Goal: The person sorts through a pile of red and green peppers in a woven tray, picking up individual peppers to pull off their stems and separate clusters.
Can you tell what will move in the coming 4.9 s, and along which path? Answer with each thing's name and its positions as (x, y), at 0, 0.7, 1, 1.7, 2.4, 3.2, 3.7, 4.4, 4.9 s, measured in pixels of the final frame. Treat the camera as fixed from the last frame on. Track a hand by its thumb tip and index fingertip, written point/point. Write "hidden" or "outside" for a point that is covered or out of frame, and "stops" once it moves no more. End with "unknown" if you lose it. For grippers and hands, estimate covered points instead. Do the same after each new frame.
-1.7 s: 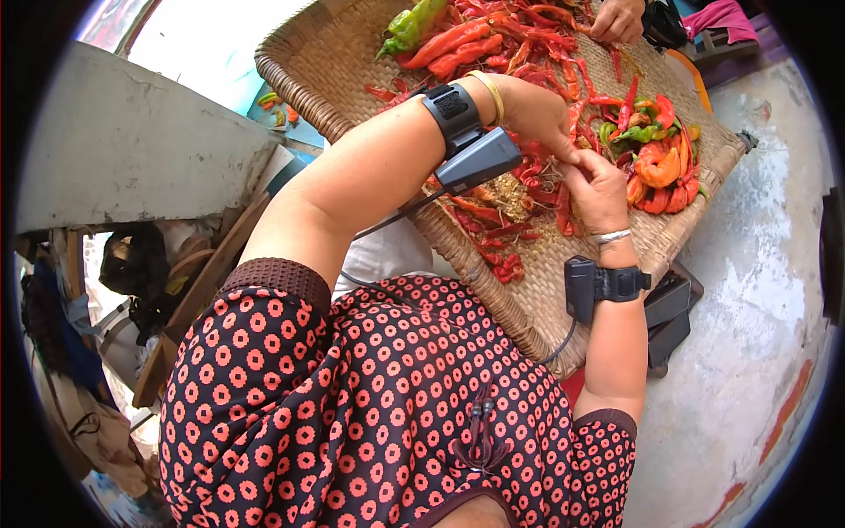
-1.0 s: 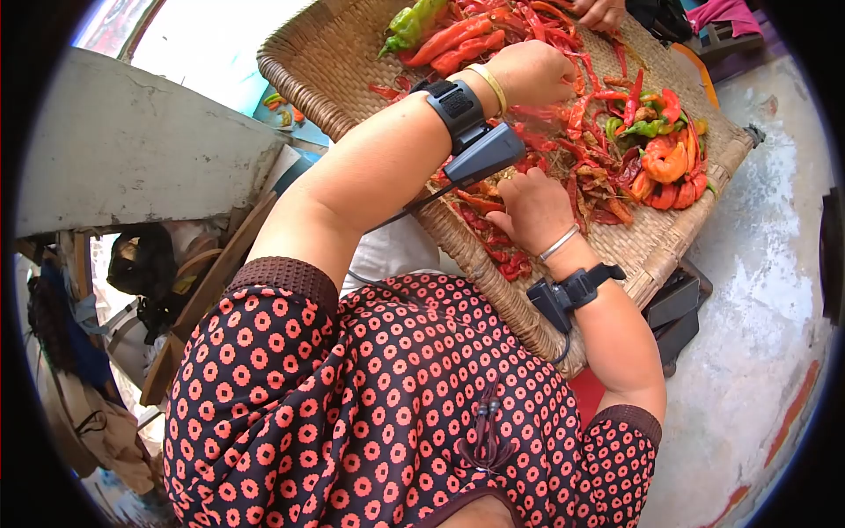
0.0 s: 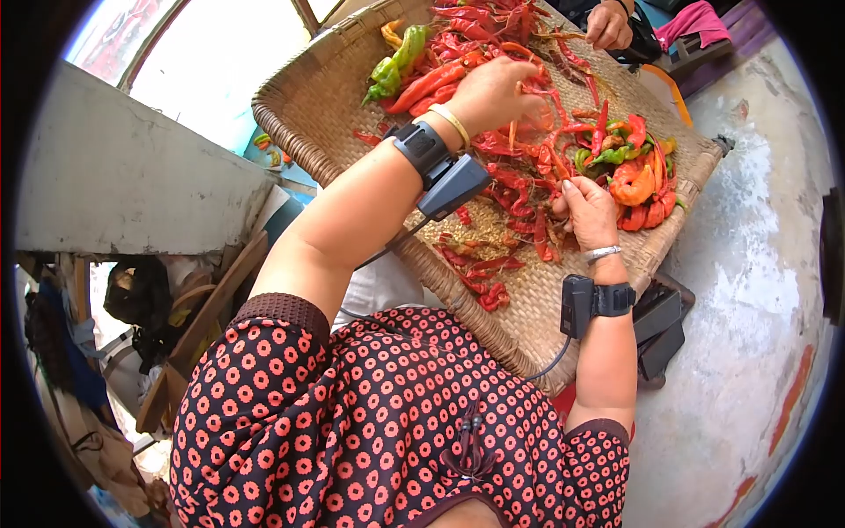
thin orange-red chili: hidden hidden hidden hidden (554, 150) (557, 148) (539, 133) (567, 107) hidden
small dried red chili: hidden hidden hidden hidden (557, 206) (568, 186) (561, 185) (545, 190) (576, 173)
left hand: (537, 86)/(527, 68) (530, 98)/(529, 79) (492, 165)/(494, 149) (541, 193)/(529, 182) (546, 146)/(539, 142) (554, 142)/(548, 147) (533, 116)/(520, 117) (562, 99)/(556, 112) (582, 196)/(575, 195)
right hand: (566, 180)/(558, 188) (530, 200)/(539, 180) (551, 207)/(565, 187) (548, 217)/(549, 202) (560, 214)/(557, 200) (568, 194)/(567, 189) (561, 192)/(560, 192) (546, 198)/(546, 196) (581, 172)/(577, 168)

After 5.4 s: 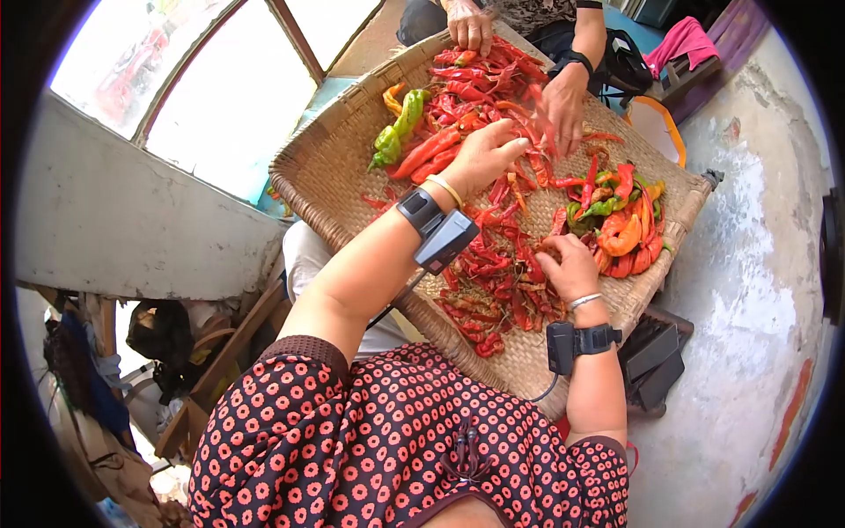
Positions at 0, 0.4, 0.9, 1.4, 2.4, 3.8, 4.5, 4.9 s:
wrinkled red chili: hidden hidden hidden (520, 269) (571, 241) hidden hidden hidden
left hand: (527, 139)/(518, 124) (510, 202)/(517, 189) (534, 243)/(539, 237) (513, 216)/(498, 206) (546, 258)/(532, 256) (512, 226)/(507, 218) (544, 230)/(536, 226) (480, 180)/(469, 167)
right hand: (543, 252)/(552, 236) (543, 263)/(545, 249) (561, 235)/(561, 220) (517, 278)/(525, 258) (568, 234)/(560, 234) (543, 269)/(543, 263) (535, 254)/(531, 250) (488, 323)/(474, 302)

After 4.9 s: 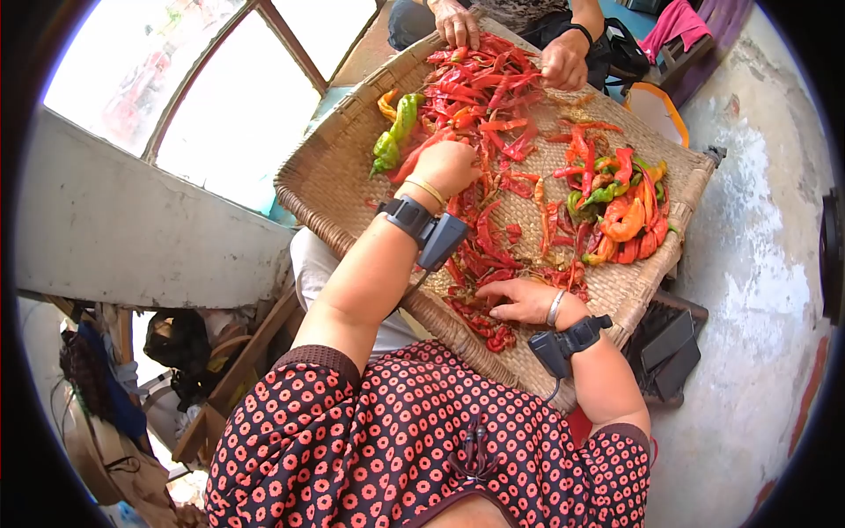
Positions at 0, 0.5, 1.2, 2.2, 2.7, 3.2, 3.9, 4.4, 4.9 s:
long plump red pepper: (413, 160) (414, 168) (412, 184) stops
plump red pepper: (441, 157) (441, 157) (441, 157) (473, 103) (473, 106) (473, 106) hidden hidden hidden
left hand: (478, 175)/(467, 163) (499, 166)/(497, 155) (480, 201)/(470, 191) (483, 132)/(476, 116) (514, 220)/(515, 212) (486, 178)/(496, 173) (496, 156)/(496, 149) (550, 241)/(555, 227) (470, 186)/(478, 166)
right hand: (493, 315)/(480, 296) (551, 235)/(552, 219) (554, 263)/(564, 250) (546, 252)/(554, 246) (564, 252)/(566, 245) (538, 260)/(543, 247) (557, 235)/(559, 232) (548, 233)/(542, 230) (517, 267)/(505, 247)

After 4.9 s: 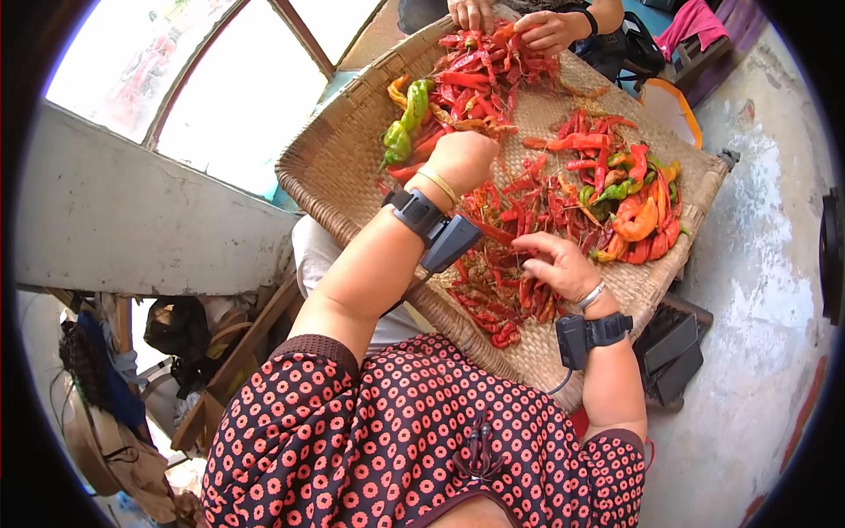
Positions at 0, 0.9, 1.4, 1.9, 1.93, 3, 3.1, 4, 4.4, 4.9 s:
left hand: (481, 177)/(490, 156) (540, 223)/(542, 209) (505, 195)/(494, 186) (506, 184)/(498, 176) (505, 172)/(497, 163) (534, 210)/(540, 196) (537, 228)/(550, 212) (529, 210)/(530, 207) (546, 203)/(548, 194) (524, 192)/(533, 177)
right hand: (527, 263)/(515, 242) (561, 229)/(557, 222) (561, 237)/(565, 229) (566, 242)/(573, 223) (567, 241)/(575, 224) (560, 251)/(563, 222) (560, 251)/(563, 224) (559, 210)/(561, 187) (561, 203)/(558, 197) (550, 212)/(553, 208)

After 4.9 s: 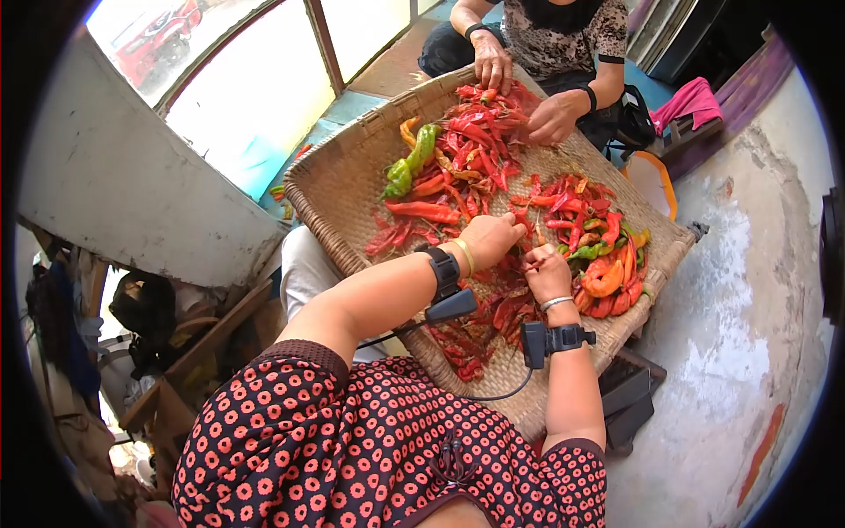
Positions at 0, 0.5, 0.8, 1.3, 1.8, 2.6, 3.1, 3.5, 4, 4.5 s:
long plump red pepper: (424, 211) (424, 211) (424, 211) (424, 211) (424, 211) (424, 211) (424, 211) (438, 184) (454, 154) (468, 127)
left hand: (506, 242)/(516, 230) (497, 178)/(497, 155) (478, 190)/(476, 163) (498, 226)/(507, 222) (485, 206)/(474, 184) (506, 237)/(501, 225) (520, 223)/(529, 220) (461, 207)/(454, 201) (460, 183)/(456, 181) (439, 112)/(437, 115)
right hand: (526, 263)/(529, 260) (526, 271)/(531, 269) (526, 270)/(530, 267) (526, 271)/(532, 268) (528, 270)/(534, 268) (539, 256)/(542, 252) stops

